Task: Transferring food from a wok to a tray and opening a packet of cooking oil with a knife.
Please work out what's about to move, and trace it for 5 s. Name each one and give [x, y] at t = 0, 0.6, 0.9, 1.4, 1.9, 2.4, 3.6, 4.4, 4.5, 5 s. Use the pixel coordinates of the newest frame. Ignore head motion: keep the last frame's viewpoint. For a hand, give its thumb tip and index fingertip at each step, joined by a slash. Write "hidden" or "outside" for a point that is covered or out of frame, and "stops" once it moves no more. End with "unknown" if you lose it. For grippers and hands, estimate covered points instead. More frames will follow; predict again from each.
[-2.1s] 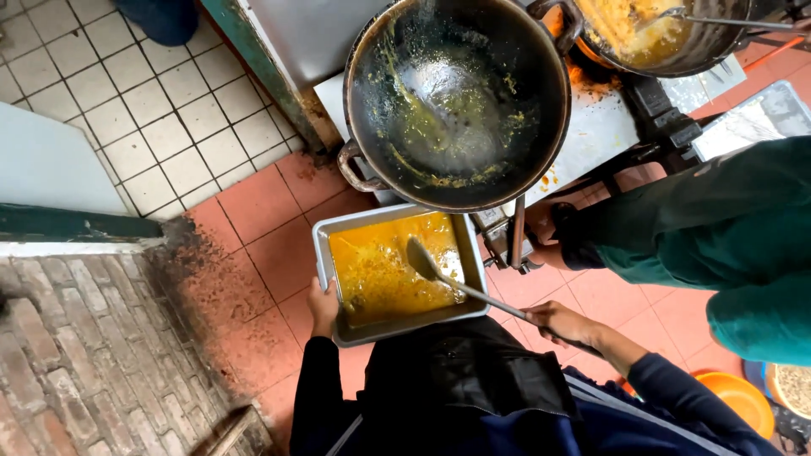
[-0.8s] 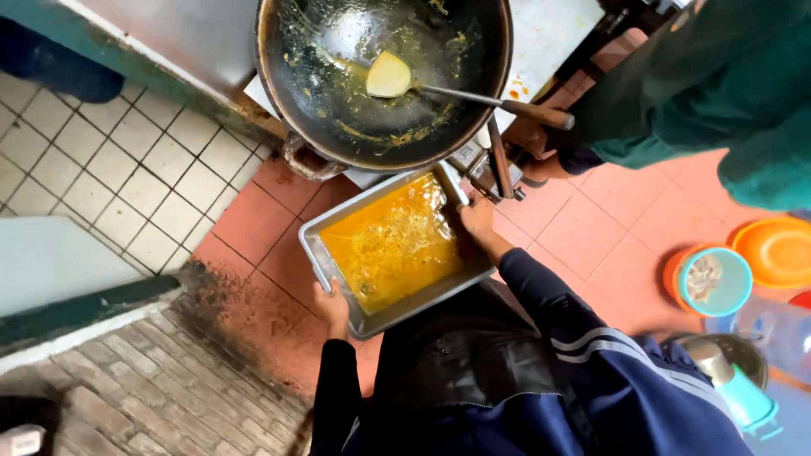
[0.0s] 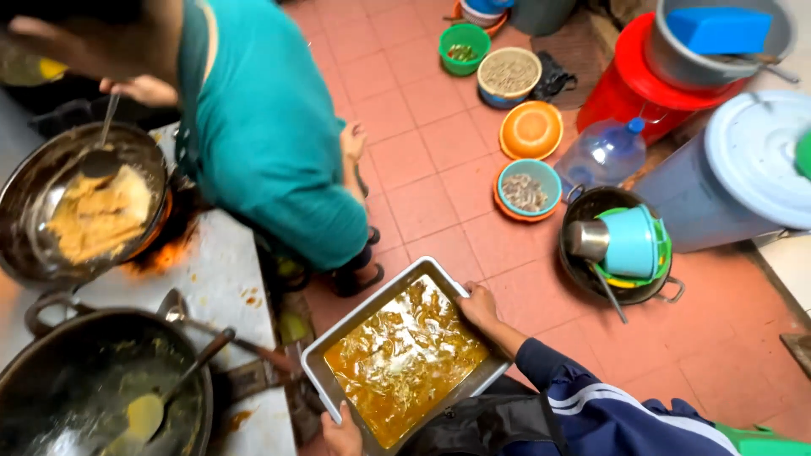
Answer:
grey rectangular tray of yellow curry: [405, 355] [486, 170] [485, 88] outside outside outside outside outside outside outside
left hand: [343, 398]/[339, 403] [417, 157]/[412, 161] [425, 64]/[418, 70] outside outside outside outside outside outside outside
right hand: [460, 296]/[461, 289] [551, 143]/[557, 143] [551, 73]/[554, 76] outside outside outside outside outside outside outside

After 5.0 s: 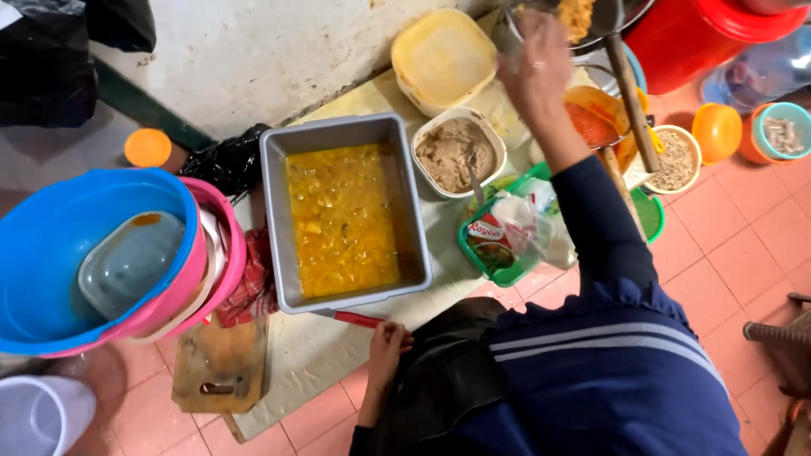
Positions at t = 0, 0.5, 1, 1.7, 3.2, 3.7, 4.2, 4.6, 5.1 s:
clear, nearly empty Minyakita oil pouch: [513, 51] [557, 81] [702, 282] outside outside outside outside outside outside
left hand: [395, 325]/[397, 325] [401, 350]/[399, 348] [505, 355]/[508, 347] [678, 295]/[679, 294] outside outside outside outside outside
right hand: [494, 63]/[517, 27] [608, 87]/[611, 98] outside outside outside outside outside outside outside

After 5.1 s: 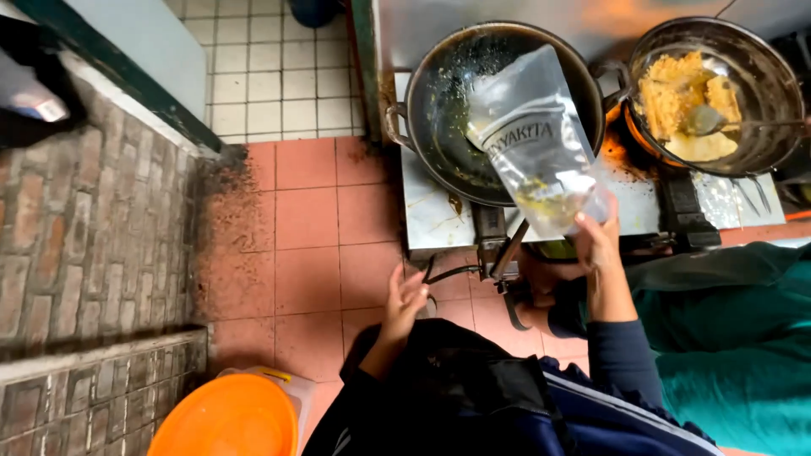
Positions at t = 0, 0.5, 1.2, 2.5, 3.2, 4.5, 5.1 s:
clear, nearly empty Minyakita oil pouch: [535, 142] [524, 137] [446, 103] [502, 85] [491, 96] [495, 82] [484, 94]
left hand: [425, 292]/[404, 264] [389, 208]/[380, 189] [450, 138]/[472, 111] [489, 72]/[498, 68] [484, 63]/[492, 65] [481, 65]/[485, 65] [474, 81]/[475, 86]
right hand: [579, 217]/[593, 185] [546, 172]/[581, 148] [458, 141]/[490, 76] [500, 93]/[527, 56] [529, 107]/[534, 106] [507, 88]/[510, 79] [496, 88]/[510, 90]

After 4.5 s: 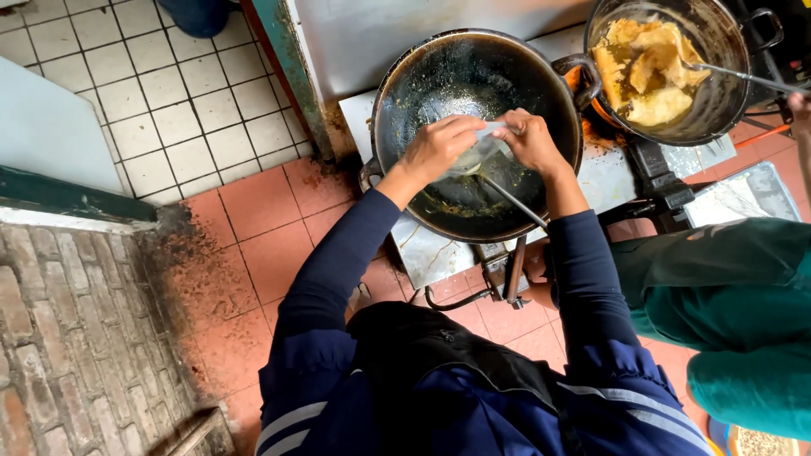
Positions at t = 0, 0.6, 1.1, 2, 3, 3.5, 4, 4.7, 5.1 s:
clear, nearly empty Minyakita oil pouch: [482, 142] [465, 145] [482, 125] [462, 152] [463, 184] [440, 196] [526, 409] outside outside
left hand: [468, 138]/[473, 137] [448, 130]/[450, 133] [455, 121]/[454, 121] [442, 137]/[449, 130] [449, 179]/[440, 169] [429, 235]/[428, 216] [501, 417]/[503, 412] outside outside
right hand: [491, 137]/[490, 124] [480, 141]/[495, 138] [497, 130]/[492, 120] [484, 153]/[485, 137] [480, 159]/[478, 146] [461, 243]/[468, 229] outside outside outside

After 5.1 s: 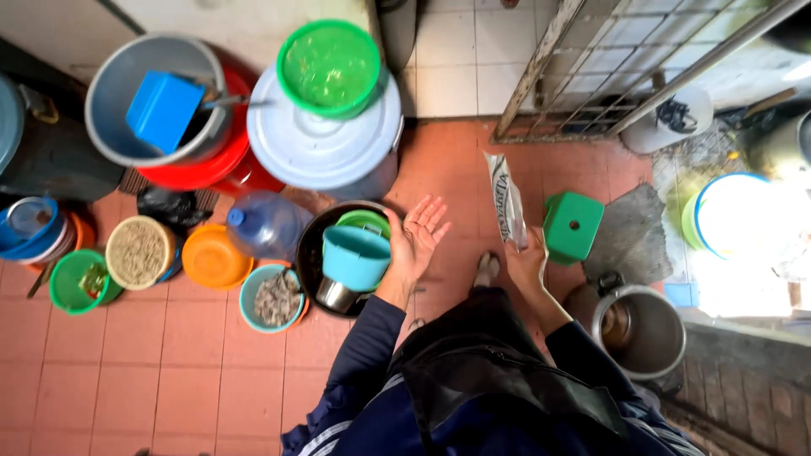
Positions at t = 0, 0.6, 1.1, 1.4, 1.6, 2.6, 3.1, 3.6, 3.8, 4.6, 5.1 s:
clear, nearly empty Minyakita oil pouch: [506, 200] [472, 38] outside outside outside hidden hidden hidden hidden hidden hidden
left hand: [389, 209]/[431, 199] [427, 147]/[432, 147] [352, 83]/[357, 83] [379, 104]/[381, 104] [391, 102]/[395, 104] [565, 253]/[551, 248] unknown
right hand: [509, 239]/[517, 223] [488, 58]/[491, 50] outside outside outside [498, 195]/[500, 211] [444, 332]/[442, 343] [335, 413]/[333, 410] [238, 421]/[230, 403] outside outside

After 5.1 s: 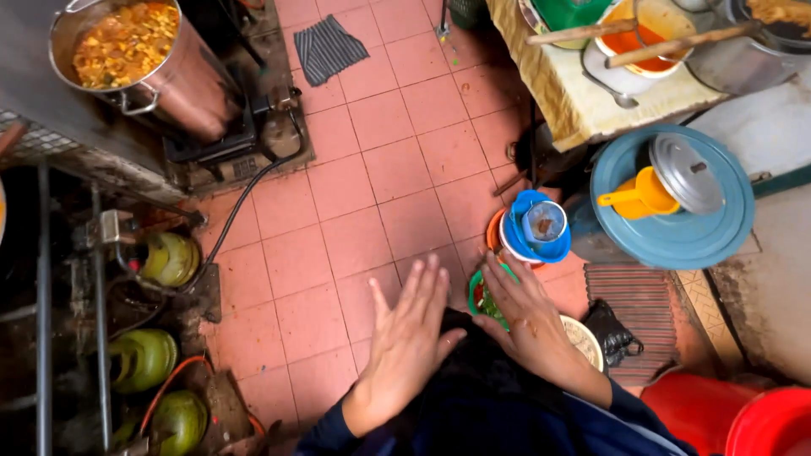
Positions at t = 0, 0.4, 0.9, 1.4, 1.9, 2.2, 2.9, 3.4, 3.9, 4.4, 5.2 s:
left hand: [458, 341]/[439, 274] [367, 108]/[332, 61] outside outside outside outside outside outside outside outside outside
right hand: [476, 329]/[483, 273] [387, 88]/[376, 41] outside [401, 3]/[407, 16] outside outside outside outside outside outside outside

